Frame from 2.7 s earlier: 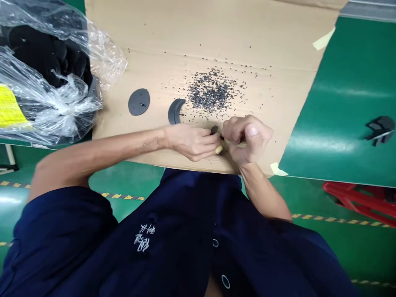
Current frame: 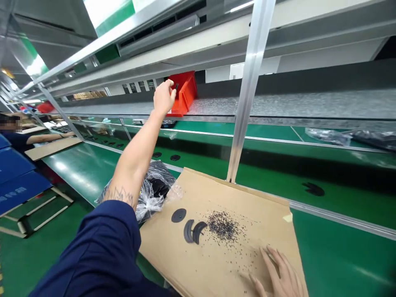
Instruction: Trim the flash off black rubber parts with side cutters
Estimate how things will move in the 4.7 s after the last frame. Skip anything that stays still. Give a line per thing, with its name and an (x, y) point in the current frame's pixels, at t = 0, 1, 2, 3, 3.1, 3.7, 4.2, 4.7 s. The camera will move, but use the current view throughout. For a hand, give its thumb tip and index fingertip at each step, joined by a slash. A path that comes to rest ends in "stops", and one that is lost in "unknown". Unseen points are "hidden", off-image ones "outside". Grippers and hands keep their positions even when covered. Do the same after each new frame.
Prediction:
black oval disc: (179, 215) (179, 215) (179, 215) (179, 215) (179, 215) (179, 215) (177, 212) (224, 232)
curved black rubber strip: (188, 231) (176, 244) hidden hidden hidden hidden hidden hidden
curved black rubber strip: (198, 232) (187, 244) hidden hidden hidden hidden hidden hidden
ribbed black rubber part: hidden hidden (298, 197) (298, 197) (298, 197) (285, 215) (266, 241) (230, 241)
left hand: (172, 88)/(172, 87) (181, 247)/(181, 232) unknown
right hand: (256, 271)/(260, 245) (192, 241)/(190, 235) outside outside (379, 244)/(374, 242) unknown

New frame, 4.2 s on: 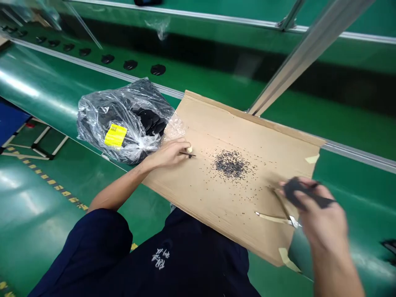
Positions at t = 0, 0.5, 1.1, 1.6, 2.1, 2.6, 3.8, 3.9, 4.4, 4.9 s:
side cutters with cream handles: (283, 214) (283, 214) (283, 214) (283, 214) (283, 214) (283, 214) (283, 214) (287, 206) (324, 226) (258, 209)
black oval disc: (186, 153) (241, 178) (238, 185) (238, 188) (248, 206) (245, 209) (220, 192) (220, 192) (231, 194) (233, 200)
ribbed black rubber part: (302, 193) (251, 187) (249, 191) (249, 194) (259, 210) (256, 212) (224, 192) (225, 192) (236, 193) (241, 202)
left hand: (187, 155)/(186, 154) (242, 186)/(254, 166) (249, 181)/(245, 175) (247, 186)/(247, 178) (257, 212)/(271, 200) (256, 213)/(267, 204) (229, 196)/(234, 191) (228, 197)/(234, 192) (244, 200)/(246, 189) (249, 211)/(250, 205)
right hand: (289, 182)/(293, 179) (245, 188)/(242, 173) (246, 193)/(243, 180) (248, 193)/(242, 187) (249, 203)/(251, 203) (250, 206)/(252, 208) (299, 207)/(299, 203) (290, 209)/(297, 210) (350, 225)/(301, 213) (272, 208)/(251, 210)

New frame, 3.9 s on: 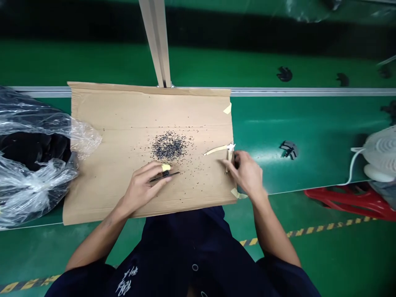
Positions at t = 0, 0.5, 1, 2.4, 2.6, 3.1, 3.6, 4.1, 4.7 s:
side cutters with cream handles: (225, 153) (238, 157) (195, 172) (191, 166) (189, 165) (198, 150) (177, 178) (195, 164) (192, 167)
black oval disc: (165, 175) (172, 172) (173, 178) (169, 171) (167, 172) (162, 158) (176, 164) (176, 172) (175, 174)
ribbed black rubber part: (166, 173) (173, 169) (176, 177) (171, 170) (170, 170) (165, 157) (178, 163) (178, 171) (178, 173)
left hand: (170, 176)/(173, 169) (181, 172)/(180, 161) (184, 181)/(185, 174) (181, 176)/(177, 164) (179, 175)/(176, 165) (173, 160)/(170, 150) (177, 163)/(182, 157) (176, 173)/(183, 158) (180, 179)/(182, 162)
right hand: (225, 154)/(232, 151) (250, 147)/(226, 155) (202, 166)/(191, 176) (190, 172)/(189, 157) (189, 169)/(187, 158) (191, 157)/(192, 146) (189, 166)/(181, 166) (197, 162)/(192, 155) (204, 156)/(194, 158)

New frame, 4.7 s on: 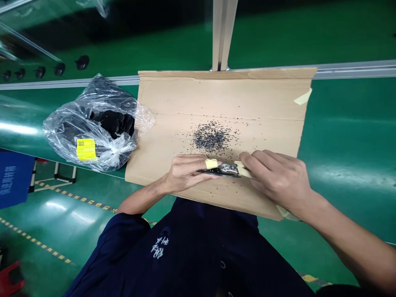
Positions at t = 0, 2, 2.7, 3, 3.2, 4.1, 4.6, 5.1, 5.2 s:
side cutters with cream handles: (239, 169) (276, 161) stops
black oval disc: (215, 172) (123, 56) stops
ribbed black rubber part: (218, 171) (123, 56) stops
black oval disc: hidden (128, 114) (215, 160) (216, 160) (210, 154) (214, 151) (218, 156) (220, 170) (219, 171)
ribbed black rubber part: hidden (377, 81) (236, 167) (233, 164) (232, 159) (227, 154) (226, 156) (224, 169) (223, 171)
left hand: (219, 178)/(226, 161) (127, 113)/(130, 120) (198, 160)/(211, 166) (210, 158)/(208, 155) (206, 151)/(205, 141) (211, 149)/(212, 137) (221, 160)/(224, 147) (221, 172)/(227, 160) (222, 172)/(226, 161)
right hand: (253, 159)/(239, 159) (338, 75)/(346, 82) (228, 172)/(226, 163) (221, 170)/(221, 160) (219, 165)/(221, 156) (214, 160)/(219, 153) (218, 158)/(226, 155) (223, 164)/(226, 169) (224, 165)/(227, 170)

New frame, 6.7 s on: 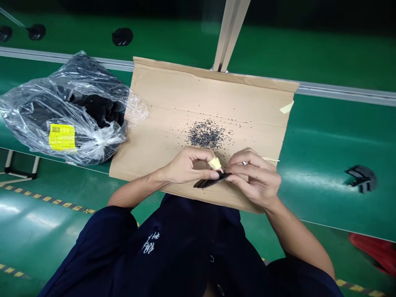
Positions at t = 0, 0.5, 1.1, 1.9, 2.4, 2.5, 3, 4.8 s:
side cutters with cream handles: (265, 160) (253, 167) (240, 171) (243, 170) (244, 163) (245, 165) (241, 173) (262, 165)
black oval disc: (210, 180) (198, 155) (212, 166) (210, 170) (214, 157) (221, 162) (217, 171) hidden
ribbed black rubber part: (213, 179) (200, 154) (214, 165) (213, 168) (216, 157) (224, 162) (219, 170) hidden
left hand: (222, 175)/(220, 171) (205, 158)/(204, 150) (216, 172)/(222, 159) (216, 177)/(221, 165) (213, 157)/(210, 143) (218, 162)/(215, 147) (212, 169)/(223, 162) unknown
right hand: (222, 172)/(222, 172) (247, 175)/(255, 155) (232, 176)/(230, 161) (234, 171)/(237, 163) (229, 165)/(236, 153) (228, 164)/(230, 155) (240, 168)/(237, 163) (280, 180)/(276, 169)

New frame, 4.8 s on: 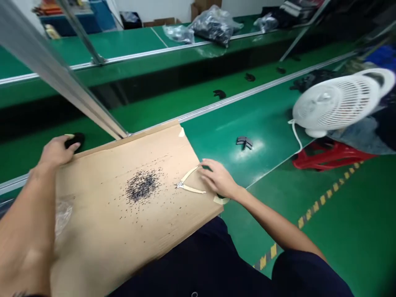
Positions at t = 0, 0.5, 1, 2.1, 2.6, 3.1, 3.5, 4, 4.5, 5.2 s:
side cutters with cream handles: (188, 182) (188, 182) (188, 182) (188, 182) (188, 182) (188, 182) (188, 182) (188, 182) (188, 182) (177, 182)
black oval disc: hidden hidden hidden (113, 197) (130, 195) (142, 194) (144, 195) (147, 200) (150, 206) (125, 208)
ribbed black rubber part: (244, 143) (235, 137) hidden (159, 187) (161, 189) (160, 187) (162, 187) (165, 192) (168, 198) (136, 206)
right hand: (204, 174)/(199, 168) (229, 136)/(231, 139) unknown

